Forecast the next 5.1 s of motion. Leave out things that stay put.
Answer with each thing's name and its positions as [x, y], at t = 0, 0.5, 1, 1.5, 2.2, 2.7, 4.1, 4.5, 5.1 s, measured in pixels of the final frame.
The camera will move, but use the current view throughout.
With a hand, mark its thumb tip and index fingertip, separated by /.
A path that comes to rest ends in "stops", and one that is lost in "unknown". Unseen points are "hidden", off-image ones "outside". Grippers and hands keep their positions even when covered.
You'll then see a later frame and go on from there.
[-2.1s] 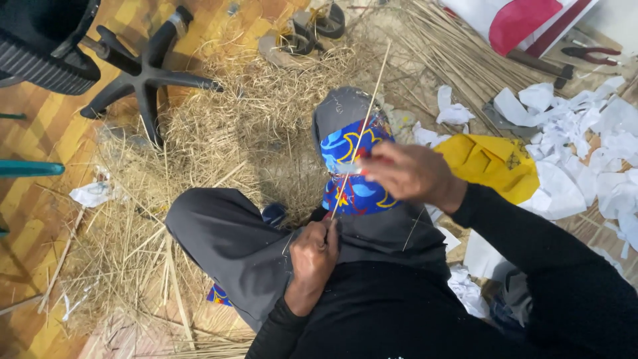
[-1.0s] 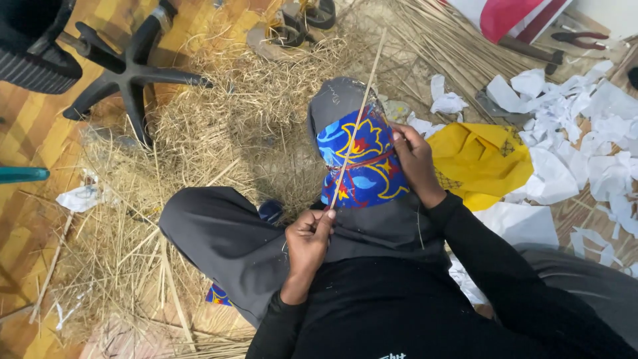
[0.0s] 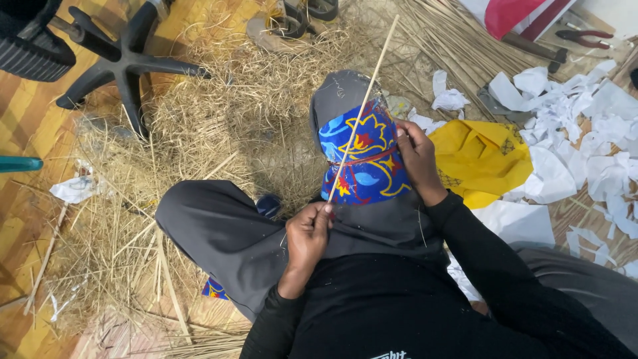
thin bamboo strip: [362, 112] [364, 113] [362, 115] [364, 112] [363, 119] [363, 120] [357, 124] [357, 115] [352, 141]
red-handled knife: [399, 131] [367, 170] [370, 159] [360, 180] [366, 157] [411, 72] [436, 28] [384, 128] [383, 138]
left hand: [328, 204]/[335, 215] [335, 201]/[335, 206] [336, 199]/[335, 206] [337, 198]/[333, 204] [334, 203]/[329, 205] [327, 215]/[324, 208] [326, 213]/[325, 207] [328, 206]/[331, 210] [330, 204]/[339, 211]
right hand: [400, 129]/[391, 121] [364, 180]/[349, 166] [369, 167]/[360, 162] [359, 186]/[353, 180] [363, 163]/[357, 158] [414, 78]/[412, 65] [438, 33]/[436, 19] [382, 133]/[379, 116] [383, 143]/[377, 126]

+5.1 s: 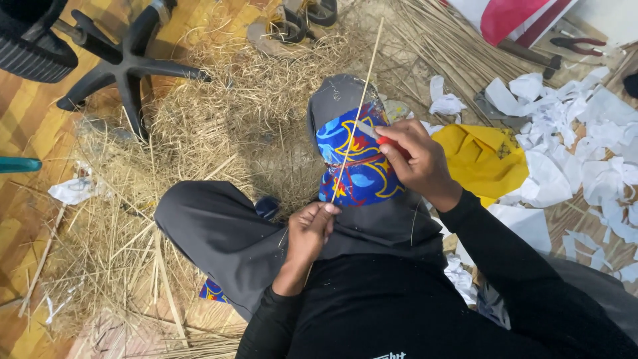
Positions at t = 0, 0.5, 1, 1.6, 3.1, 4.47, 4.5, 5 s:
thin bamboo strip: [350, 143] [344, 147] [346, 149] [348, 145] [347, 152] [340, 152] stops
red-handled knife: [381, 140] [364, 153] [356, 170] [358, 163] [379, 105] [361, 141] [362, 122] [356, 152]
right hand: [381, 145]/[374, 128] [369, 157]/[355, 147] [364, 175]/[348, 172] [362, 167]/[353, 158] [386, 114]/[380, 104] [365, 143]/[358, 131] [368, 132]/[363, 120] [361, 158]/[350, 149]

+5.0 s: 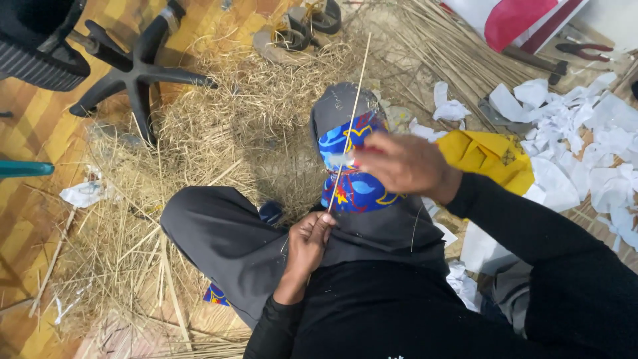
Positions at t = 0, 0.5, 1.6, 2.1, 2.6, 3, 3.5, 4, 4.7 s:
thin bamboo strip: [343, 158] [341, 161] [358, 142] [354, 150] [342, 147] [322, 212] [289, 91] [339, 82] [381, 87]
red-handled knife: [359, 161] [420, 69] [370, 169] [363, 177] [455, 70] [383, 188] [399, 168] [389, 150] [405, 164]
left hand: [327, 215]/[337, 225] [323, 216]/[332, 224] [338, 211]/[343, 215] [336, 212]/[341, 222] [325, 219]/[331, 217] [325, 217]/[330, 218] [308, 179]/[302, 166] [347, 160]/[350, 147] [346, 161]/[352, 165]
right hand: [364, 167]/[353, 157] [413, 73]/[413, 62] [366, 176]/[361, 154] [365, 185]/[355, 181] [434, 71]/[448, 72] [379, 179]/[373, 172] [376, 167]/[372, 174] [354, 152]/[350, 155] [399, 171]/[400, 151]

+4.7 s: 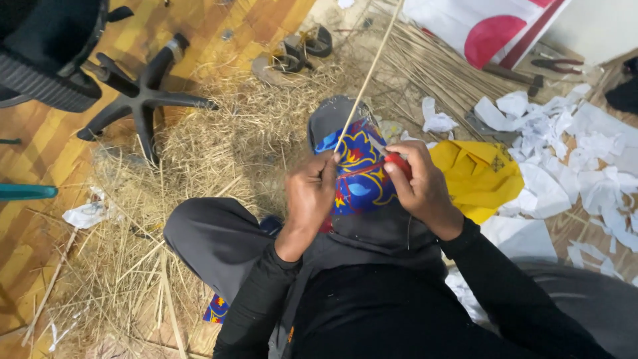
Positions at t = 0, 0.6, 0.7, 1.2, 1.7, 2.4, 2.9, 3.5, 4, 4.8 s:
thin bamboo strip: [364, 88] [364, 113] [365, 113] [359, 120] [356, 130] [350, 139] [343, 156] [335, 170] [334, 178] [356, 131]
red-handled knife: [390, 158] [358, 165] [358, 164] [357, 161] [357, 160] [354, 165] [366, 135] [359, 150] [375, 124] [376, 139]
left hand: [335, 155]/[342, 159] [342, 172]/[343, 176] [340, 172]/[342, 176] [335, 180]/[336, 184] [333, 191]/[333, 193] [326, 204]/[325, 204] [316, 217]/[317, 217] [312, 224]/[314, 225] [308, 238]/[309, 231] [324, 210]/[325, 213]
right hand: [385, 164]/[385, 147] [360, 173]/[352, 163] [359, 173]/[350, 164] [363, 168]/[360, 161] [361, 167]/[355, 160] [360, 174]/[357, 170] [371, 142]/[367, 137] [362, 157]/[364, 151] [388, 127]/[378, 121] [374, 146]/[370, 133]

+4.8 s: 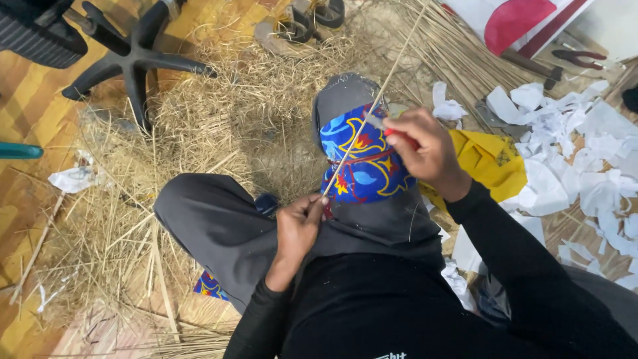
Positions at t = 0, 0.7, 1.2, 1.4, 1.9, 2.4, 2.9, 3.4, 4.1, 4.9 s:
thin bamboo strip: [367, 118] [372, 107] [371, 109] [372, 114] [373, 117] [367, 123] [366, 133] [361, 134] [367, 107] [401, 97]
red-handled knife: [389, 130] [368, 154] [365, 155] [377, 128] [371, 144] [366, 149] [397, 103] [401, 92] [394, 136] [401, 128]
left hand: [326, 201]/[327, 204] [334, 182]/[340, 188] [333, 188]/[337, 193] [334, 198]/[337, 203] [324, 218]/[327, 227] [324, 219]/[325, 234] [318, 230]/[319, 250] [311, 238]/[315, 236] [310, 235]/[318, 238] [317, 207]/[320, 203]
right hand: [386, 137]/[383, 122] [372, 161]/[366, 150] [367, 161]/[363, 153] [380, 135]/[375, 126] [376, 151]/[366, 141] [368, 156]/[364, 148] [403, 109]/[403, 99] [414, 95]/[404, 81] [373, 145]/[365, 135] [375, 138]/[365, 134]

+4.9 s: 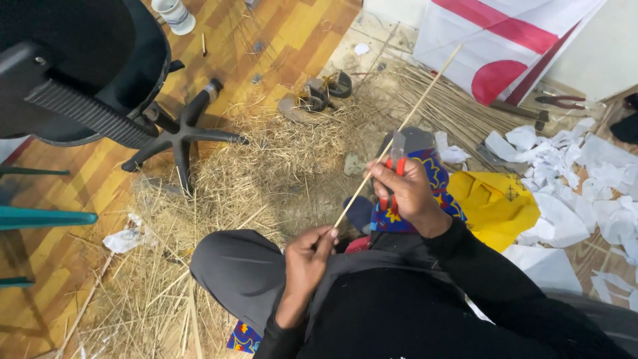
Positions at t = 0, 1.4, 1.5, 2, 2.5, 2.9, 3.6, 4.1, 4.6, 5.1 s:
thin bamboo strip: [394, 140] [357, 174] [365, 156] [365, 157] [363, 155] [365, 147] [354, 173] stops
red-handled knife: [397, 163] [383, 147] [367, 174] [382, 145] [373, 167] [368, 171] [377, 152] [376, 151] [368, 158] [402, 106]
left hand: [334, 233]/[336, 230] [341, 206]/[344, 210] [341, 205]/[344, 208] [341, 203]/[346, 208] [340, 208]/[343, 211] [344, 197]/[349, 203] [339, 212]/[341, 220] [337, 213]/[340, 220] [335, 217]/[337, 221] [332, 217]/[334, 223]
right hand: [377, 171]/[369, 169] [382, 153]/[384, 148] [369, 178]/[364, 175] [383, 152]/[380, 146] [375, 171]/[369, 173] [371, 177]/[362, 170] [380, 155]/[375, 151] [376, 154]/[376, 155] [370, 163]/[372, 162] [404, 116]/[400, 115]

